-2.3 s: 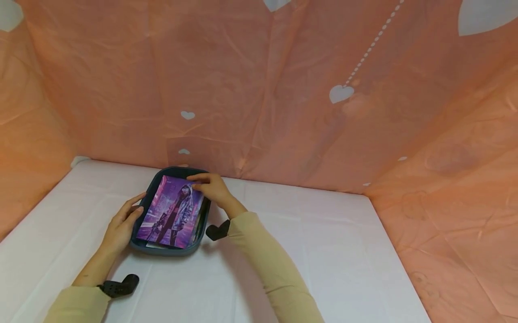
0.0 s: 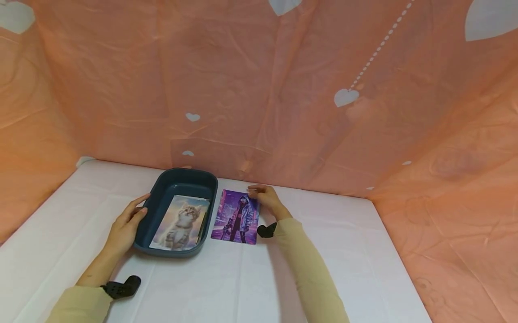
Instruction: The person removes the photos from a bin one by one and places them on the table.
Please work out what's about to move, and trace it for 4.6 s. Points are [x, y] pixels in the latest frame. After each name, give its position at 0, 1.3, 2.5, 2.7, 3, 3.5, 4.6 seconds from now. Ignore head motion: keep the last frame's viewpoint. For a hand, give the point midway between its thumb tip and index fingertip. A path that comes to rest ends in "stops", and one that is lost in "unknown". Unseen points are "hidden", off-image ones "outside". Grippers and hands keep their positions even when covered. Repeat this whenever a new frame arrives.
pastel photo of a fluffy kitten: [180, 223] [180, 223] [180, 223] [180, 223] [180, 224] [177, 225] [179, 210]
right hand: [246, 192] [214, 173] [180, 189] [179, 195] [180, 197] [179, 199] [187, 184]

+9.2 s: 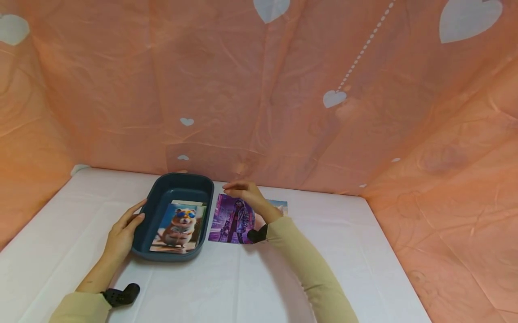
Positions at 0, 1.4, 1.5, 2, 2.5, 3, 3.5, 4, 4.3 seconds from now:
photo of a hamster in sunglasses: [176, 228] [176, 228] [176, 228] [177, 228] [175, 228] [176, 226] [176, 220] [196, 211] [212, 208]
right hand: [223, 190] [175, 197] [176, 197] [174, 201] [173, 207] [174, 201] [178, 193] [198, 185] [213, 184]

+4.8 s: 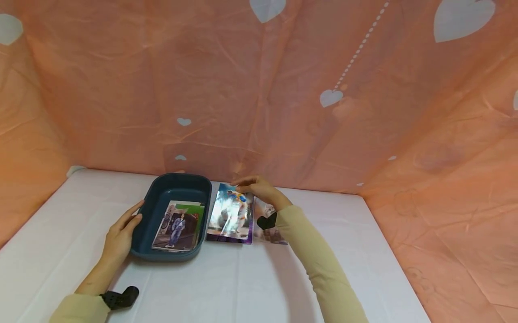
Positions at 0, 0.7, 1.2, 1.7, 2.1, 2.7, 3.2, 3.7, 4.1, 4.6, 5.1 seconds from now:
photo of a hamster in sunglasses: [231, 212] [262, 211] [279, 207] [297, 213] [306, 218] [307, 221] stops
right hand: [230, 187] [257, 188] [275, 188] [292, 192] [300, 197] [298, 201] [293, 195] [268, 196] [249, 199] [232, 200] [208, 197]

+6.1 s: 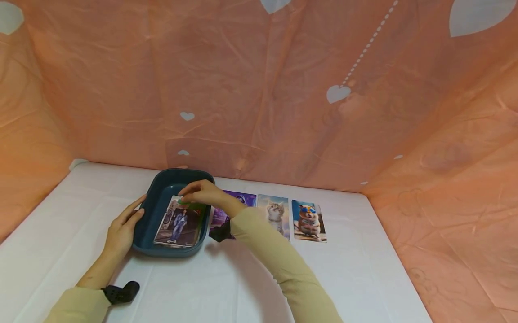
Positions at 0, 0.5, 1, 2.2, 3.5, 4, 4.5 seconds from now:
photo of a person in denim on a street: [178, 223] [177, 222] [169, 226] [165, 227] [225, 235] [227, 252] [228, 259]
right hand: [177, 197] [170, 207] [170, 211] [167, 210] [221, 216] [224, 232] [227, 239]

